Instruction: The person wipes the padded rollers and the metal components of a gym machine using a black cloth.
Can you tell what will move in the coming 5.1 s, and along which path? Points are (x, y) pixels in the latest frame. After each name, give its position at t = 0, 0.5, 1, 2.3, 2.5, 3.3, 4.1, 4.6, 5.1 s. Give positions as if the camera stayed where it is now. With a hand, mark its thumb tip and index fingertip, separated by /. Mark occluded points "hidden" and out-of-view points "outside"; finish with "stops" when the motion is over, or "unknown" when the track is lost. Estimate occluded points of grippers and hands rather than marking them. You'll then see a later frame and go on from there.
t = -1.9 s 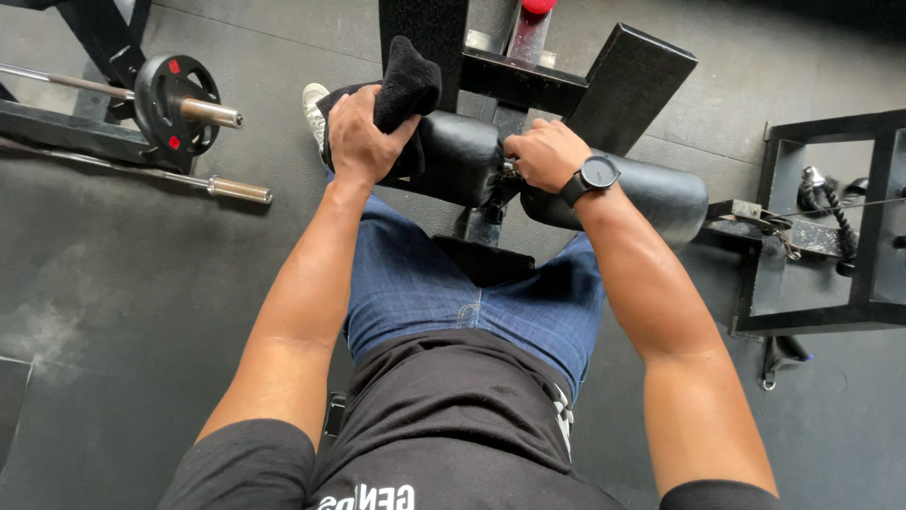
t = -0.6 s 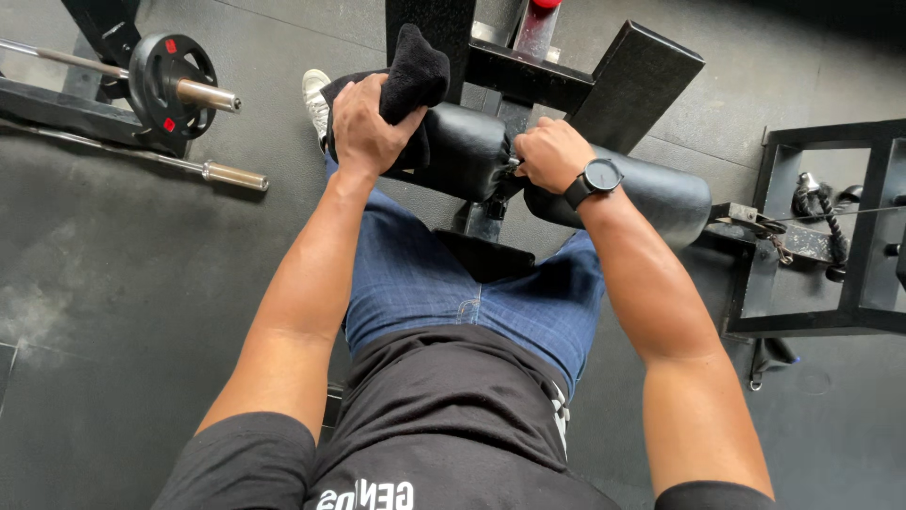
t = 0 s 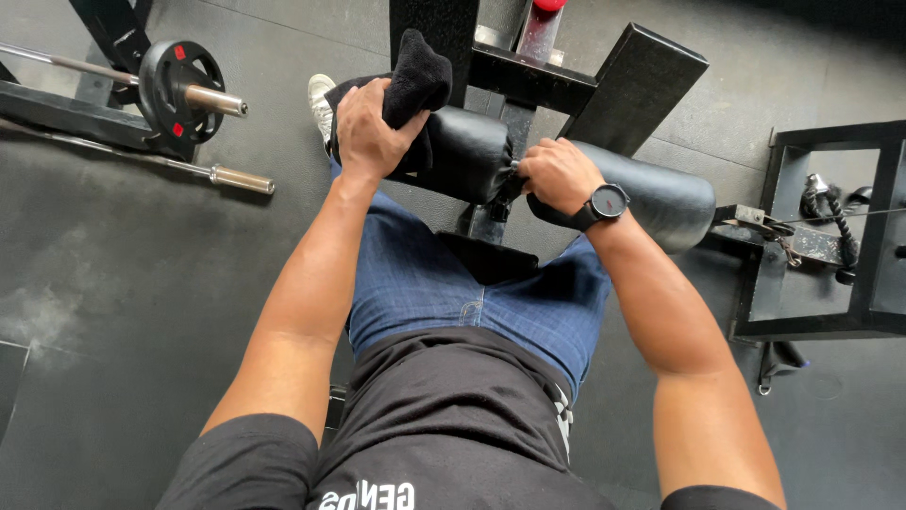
black cloth: (411, 84) (410, 84) (409, 86) (411, 83) (411, 83) (424, 97) (468, 155) (421, 101) (524, 104)
left hand: (437, 107)/(403, 86) (436, 109)/(403, 86) (435, 108)/(401, 87) (437, 107)/(402, 85) (437, 107)/(400, 86) (437, 133)/(415, 95) (471, 205)/(460, 157) (431, 146)/(408, 114) (519, 142)/(499, 112)
right hand: (522, 199)/(527, 190) (527, 172)/(527, 174) (509, 183)/(525, 174) (514, 184)/(526, 180) (515, 192)/(525, 175) (628, 184)/(653, 167) (664, 189)/(694, 172) (677, 212)/(720, 209) (670, 215)/(720, 208)

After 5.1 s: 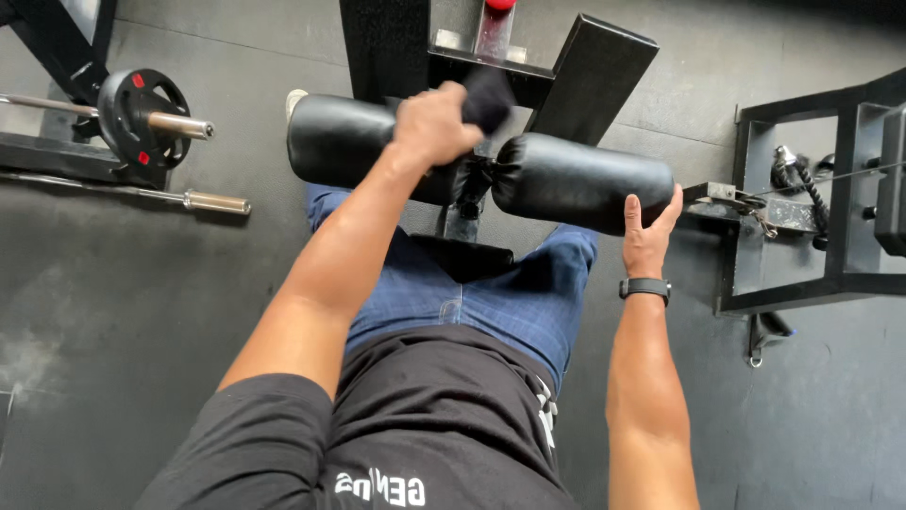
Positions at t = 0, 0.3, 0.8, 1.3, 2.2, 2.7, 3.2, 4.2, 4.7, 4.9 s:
black cloth: (481, 102) (360, 70) (340, 85) stops
left hand: (479, 140)/(458, 112) (374, 99)/(344, 76) (362, 100)/(315, 70) stops
right hand: (635, 198)/(684, 187) (590, 190)/(594, 183) (483, 178)/(501, 175) (479, 177)/(494, 176) (466, 177)/(479, 159) (485, 196)/(487, 172) (476, 149)/(475, 153) (491, 160)/(480, 147) (494, 175)/(496, 163) (486, 169)/(500, 162)

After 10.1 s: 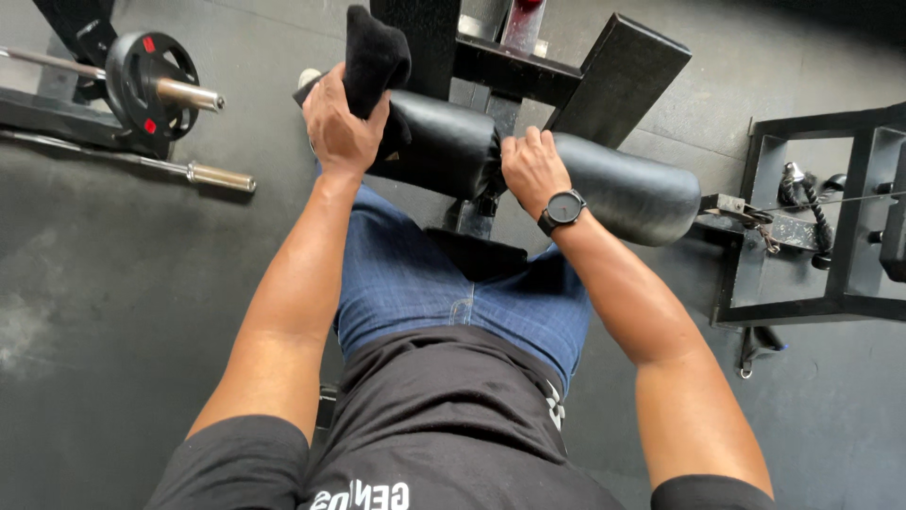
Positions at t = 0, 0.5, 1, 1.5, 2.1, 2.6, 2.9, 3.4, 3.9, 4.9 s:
right hand: (515, 155)/(514, 161) (517, 160)/(513, 160) (506, 169)/(507, 157) (512, 175)/(516, 166) (505, 172)/(510, 162) (506, 177)/(508, 165) (508, 179)/(508, 171) (512, 179)/(518, 166) (514, 187)/(517, 157) (515, 175)/(518, 160)

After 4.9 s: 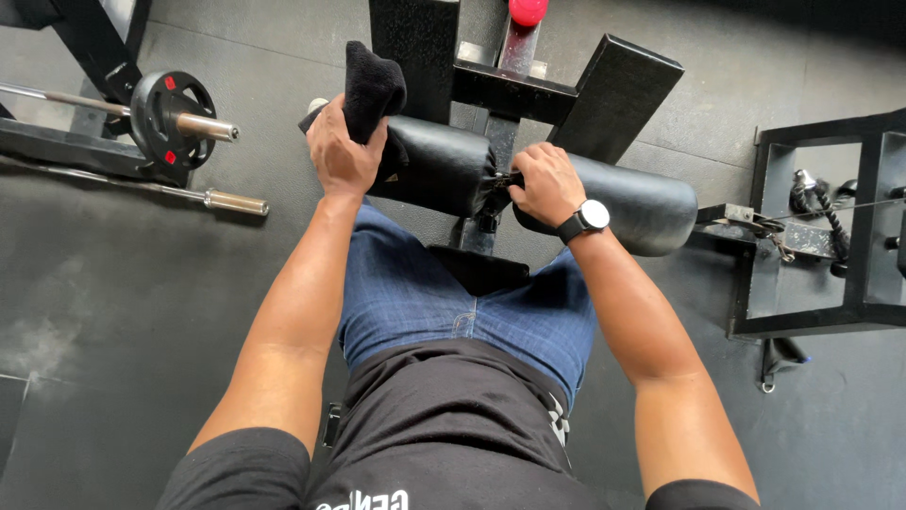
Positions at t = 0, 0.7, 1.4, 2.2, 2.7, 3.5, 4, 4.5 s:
black cloth: (369, 93) (393, 97) (455, 170) (379, 34) outside outside (505, 3) (562, 84)
left hand: (392, 112)/(349, 87) (409, 127)/(376, 98) (462, 212)/(448, 167) (385, 73)/(364, 29) outside (475, 7)/outside (502, 22)/outside (547, 110)/(581, 73)
right hand: (511, 191)/(514, 177) (582, 199)/(607, 169) (585, 282)/(597, 272) (680, 164)/(703, 142) (637, 12)/(640, 51) (660, 25)/(656, 52) (662, 29)/(658, 56) (667, 31)/(661, 59)

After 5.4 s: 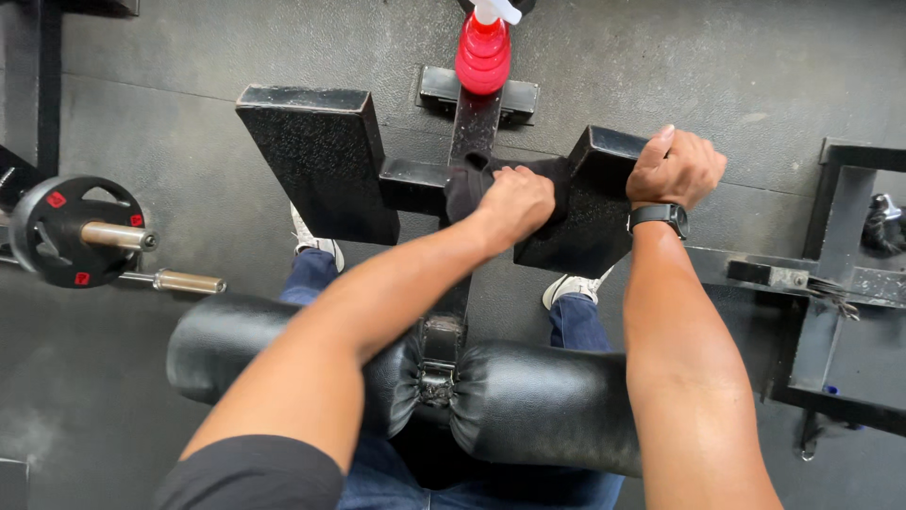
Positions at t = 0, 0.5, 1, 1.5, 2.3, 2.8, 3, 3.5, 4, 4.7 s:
black cloth: (488, 187) (491, 186) (481, 179) (438, 175) (499, 189) (504, 185) (395, 173) (408, 176) (416, 166) (419, 173)
left hand: (548, 186)/(543, 173) (545, 214)/(546, 180) (532, 198)/(529, 173) (492, 217)/(491, 184) (492, 214)/(497, 194) (502, 210)/(525, 181) (437, 189)/(434, 184) (445, 188)/(447, 194) (457, 184)/(459, 193) (481, 190)/(468, 179)

